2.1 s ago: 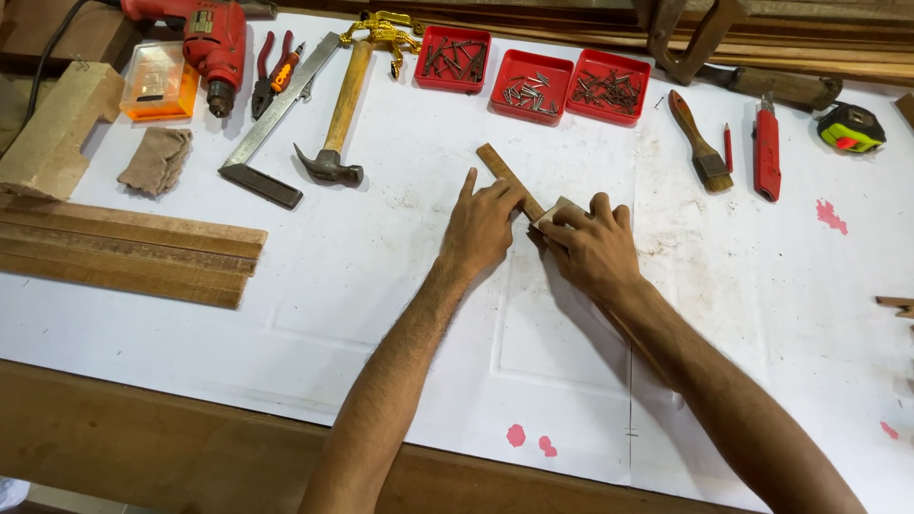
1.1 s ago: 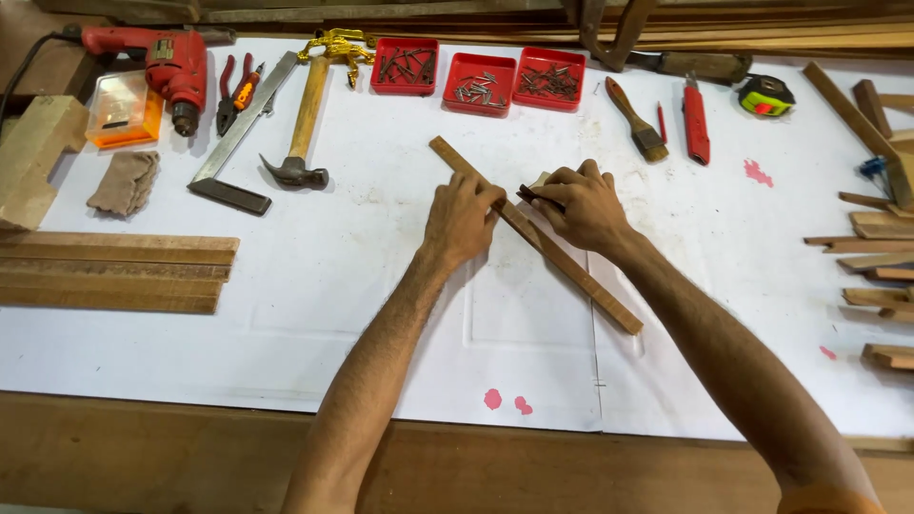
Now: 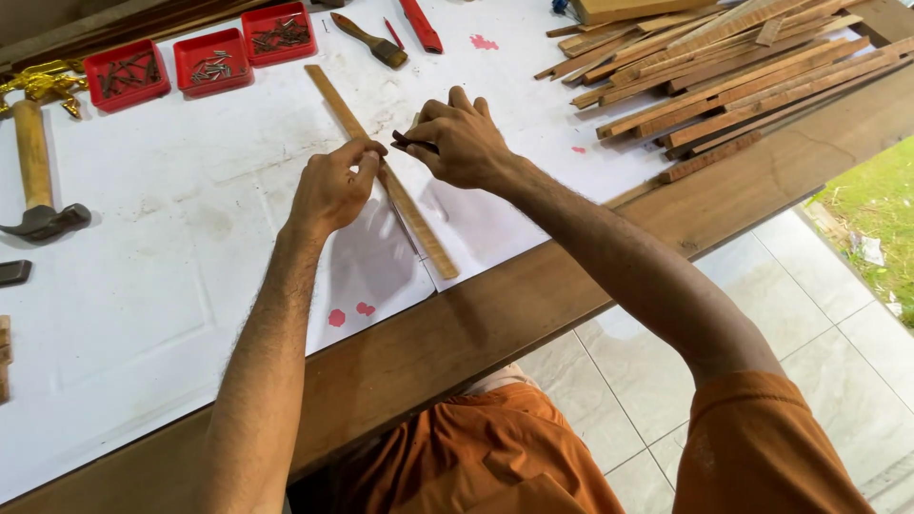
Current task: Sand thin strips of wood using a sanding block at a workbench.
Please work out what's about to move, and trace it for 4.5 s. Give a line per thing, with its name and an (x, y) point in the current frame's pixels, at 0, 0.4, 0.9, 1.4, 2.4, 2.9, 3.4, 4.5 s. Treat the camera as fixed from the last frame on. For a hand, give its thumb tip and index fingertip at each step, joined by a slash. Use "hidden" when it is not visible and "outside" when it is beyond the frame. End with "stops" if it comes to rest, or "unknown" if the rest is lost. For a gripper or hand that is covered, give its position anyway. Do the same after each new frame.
thin wooden strip: (381, 171) (379, 151) (380, 153) (358, 167) (350, 198) (354, 196) (365, 180) (355, 186)
sanding block with sandpaper: (420, 138) (432, 133) (427, 127) (426, 116) (431, 108) (440, 102) (455, 80) (450, 90)
left hand: (373, 158)/(382, 154) (387, 170)/(393, 148) (383, 168)/(385, 136) (373, 174)/(369, 146) (387, 142)/(379, 137) (404, 140)/(400, 129) (402, 136)/(402, 123) (398, 139)/(404, 119)
right hand: (408, 154)/(409, 142) (419, 152)/(422, 141) (412, 145)/(413, 133) (413, 134)/(412, 122) (422, 126)/(422, 120) (427, 119)/(429, 113) (437, 99)/(440, 97) (438, 101)/(439, 94)

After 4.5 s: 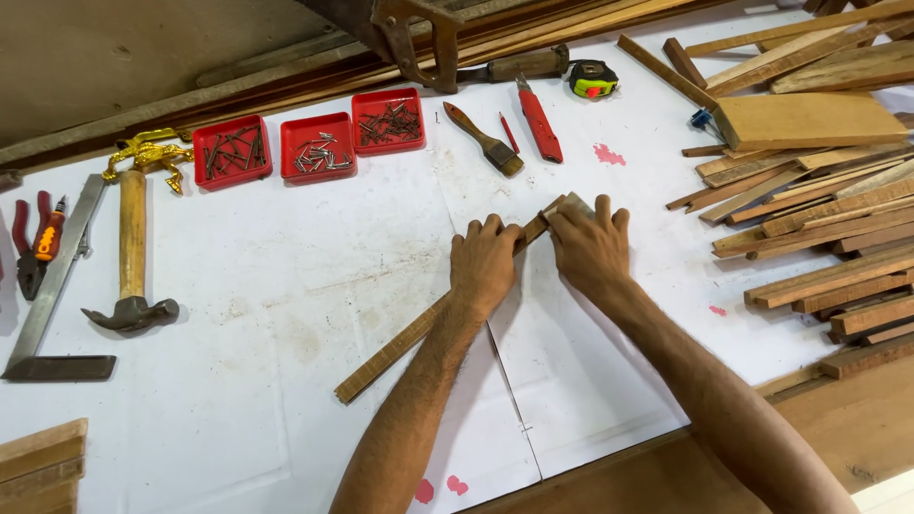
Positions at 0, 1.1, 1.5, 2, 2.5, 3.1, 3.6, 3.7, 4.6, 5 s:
thin wooden strip: (454, 297) (461, 288) (459, 290) (466, 277) (464, 282) (453, 286) (464, 277) (457, 278) (394, 280) (354, 289)
sanding block with sandpaper: (570, 216) (579, 198) (569, 209) (559, 207) (517, 241) (524, 237) (587, 175) (589, 171) (607, 214) (607, 214)
left hand: (508, 257)/(516, 237) (508, 248)/(516, 235) (508, 248)/(513, 235) (490, 273)/(481, 261) (488, 273)/(480, 261) (481, 275)/(470, 265) (485, 270)/(474, 251) (481, 269)/(471, 258) (429, 271)/(423, 263) (390, 279)/(388, 269)
right hand: (556, 225)/(556, 215) (560, 203)/(560, 198) (549, 225)/(549, 219) (542, 218)/(543, 211) (505, 254)/(506, 245) (515, 252)/(516, 244) (573, 182)/(572, 181) (575, 186)/(575, 183) (511, 233)/(498, 228) (473, 257)/(461, 236)

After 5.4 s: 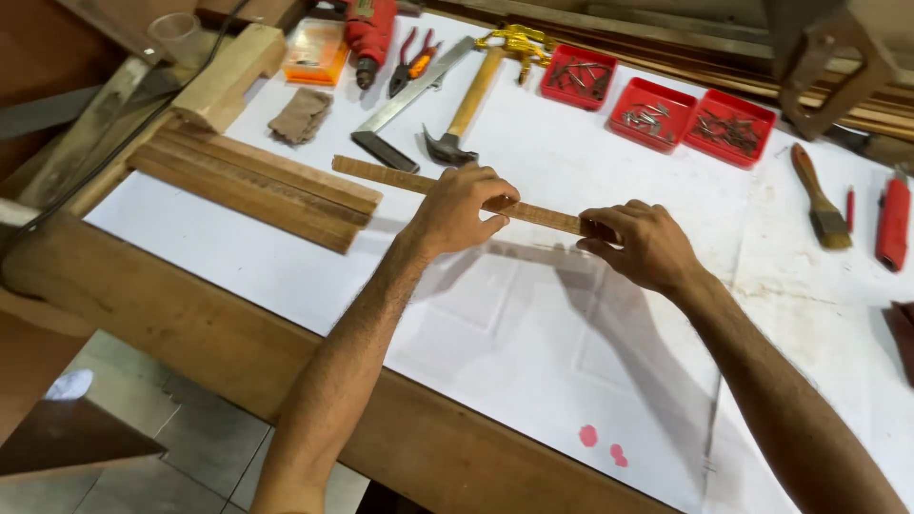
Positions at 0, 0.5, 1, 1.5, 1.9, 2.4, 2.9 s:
thin wooden strip: (468, 197) (251, 192) (220, 196) (217, 212) (217, 213) (222, 217) (224, 220)
left hand: (506, 220)/(512, 204) (305, 220)/(303, 207) (238, 198)/(229, 195) (231, 202)/(223, 214) (236, 205)/(222, 210) stops
right hand: (584, 242)/(585, 221) (357, 241)/(365, 228) (286, 236)/(298, 224) (277, 251)/(277, 238) (278, 250)/(281, 236) (293, 237)/(310, 193) (289, 243)/(310, 192)

